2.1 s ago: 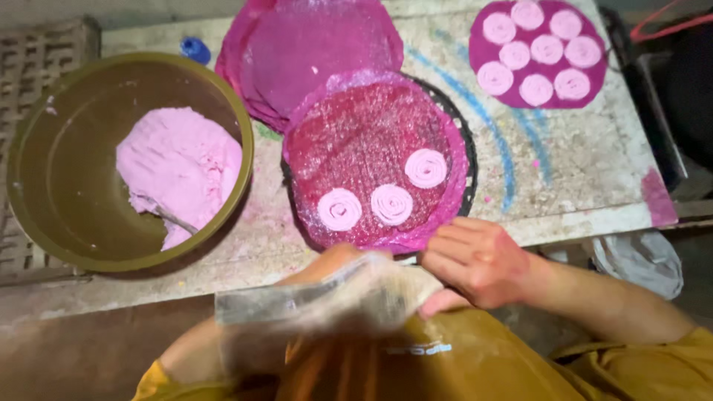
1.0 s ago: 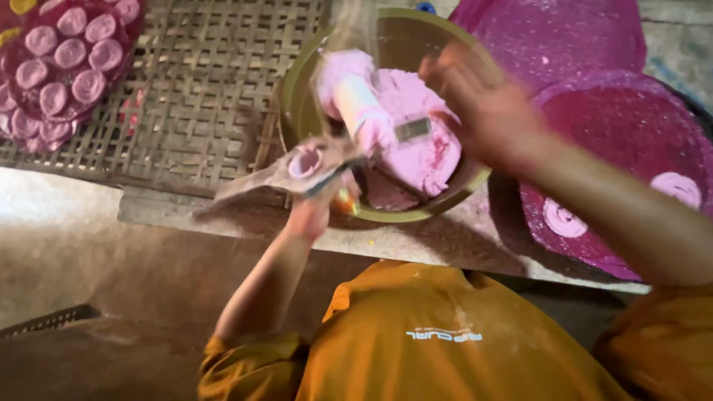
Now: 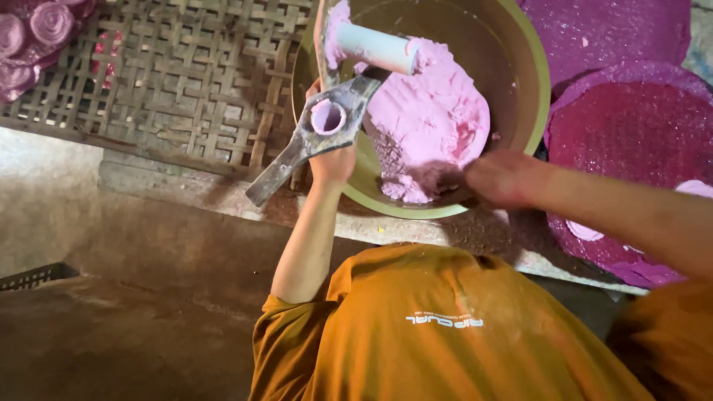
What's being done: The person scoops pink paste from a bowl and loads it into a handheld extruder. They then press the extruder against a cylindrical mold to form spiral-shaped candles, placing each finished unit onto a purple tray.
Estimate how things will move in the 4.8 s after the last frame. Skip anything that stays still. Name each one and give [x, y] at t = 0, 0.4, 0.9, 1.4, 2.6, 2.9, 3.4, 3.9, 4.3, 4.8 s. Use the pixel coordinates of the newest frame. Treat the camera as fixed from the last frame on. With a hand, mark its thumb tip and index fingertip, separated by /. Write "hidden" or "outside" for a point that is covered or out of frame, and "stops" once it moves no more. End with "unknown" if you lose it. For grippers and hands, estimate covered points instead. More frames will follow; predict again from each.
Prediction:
dark wooden extruder barrel with brass nozzle: [328, 118] [371, 131] [387, 156] [370, 131] [391, 152] [479, 199] [626, 253] outside outside outside
light wooden extruder plunger with white piston: [340, 39] [397, 49] [435, 92] [405, 54] [470, 65] [689, 179] [698, 278] outside outside outside
metal fork: [451, 184] [522, 175] [477, 153] [473, 140] [411, 153] [401, 156] stops
round magenta mesh tray with purple rim: [641, 167] [641, 167] [641, 167] [641, 167] [641, 167] [641, 167] [641, 167] [634, 179] [653, 189] outside
left hand: [355, 107]/[336, 80] [393, 120]/[362, 79] [401, 148]/[399, 108] [379, 116]/[368, 81] [421, 172]/[425, 150] [512, 230]/[512, 202] [643, 310]/[661, 276] [600, 143]/[570, 111] [593, 217]/[561, 186] outside
right hand: [476, 195]/[457, 189] [536, 187]/[503, 177] [486, 163]/[463, 146] [484, 151]/[465, 128] [508, 144]/[534, 65] [702, 203]/outside [698, 309]/outside outside outside outside

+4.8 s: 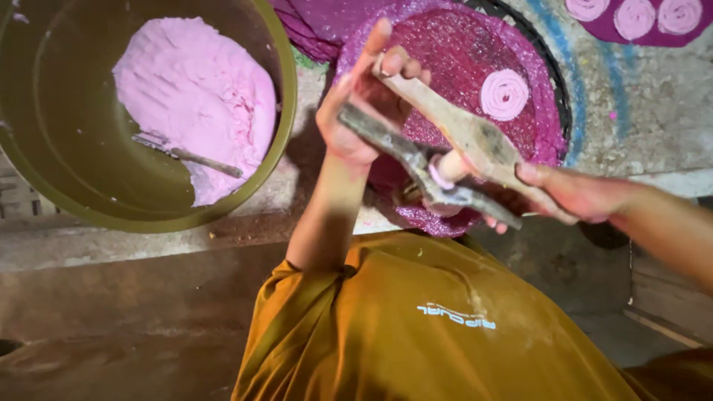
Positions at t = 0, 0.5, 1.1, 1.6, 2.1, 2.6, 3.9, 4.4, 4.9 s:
dark wooden extruder barrel with brass nozzle: [432, 180] [416, 155] [416, 144] [415, 164] [388, 129] [431, 158] [447, 131] [410, 113] [369, 120]
light wooden extruder plunger with white piston: [479, 147] [447, 130] [455, 119] [455, 139] [424, 111] [471, 134] [492, 108] [454, 91] [412, 96]
left hand: [339, 82]/[382, 43] [331, 62]/[348, 57] [329, 42]/[349, 41] [325, 54]/[348, 57] [290, 18]/[315, 24] [348, 56]/[375, 54] outside/[398, 22] unknown
right hand: [518, 164]/[471, 192] [483, 152]/[467, 186] [495, 147]/[481, 185] [499, 166]/[480, 207] [461, 141]/[450, 171] [512, 159]/[494, 200] [527, 141]/[486, 151] [485, 122]/[467, 141] [445, 124]/[427, 143]

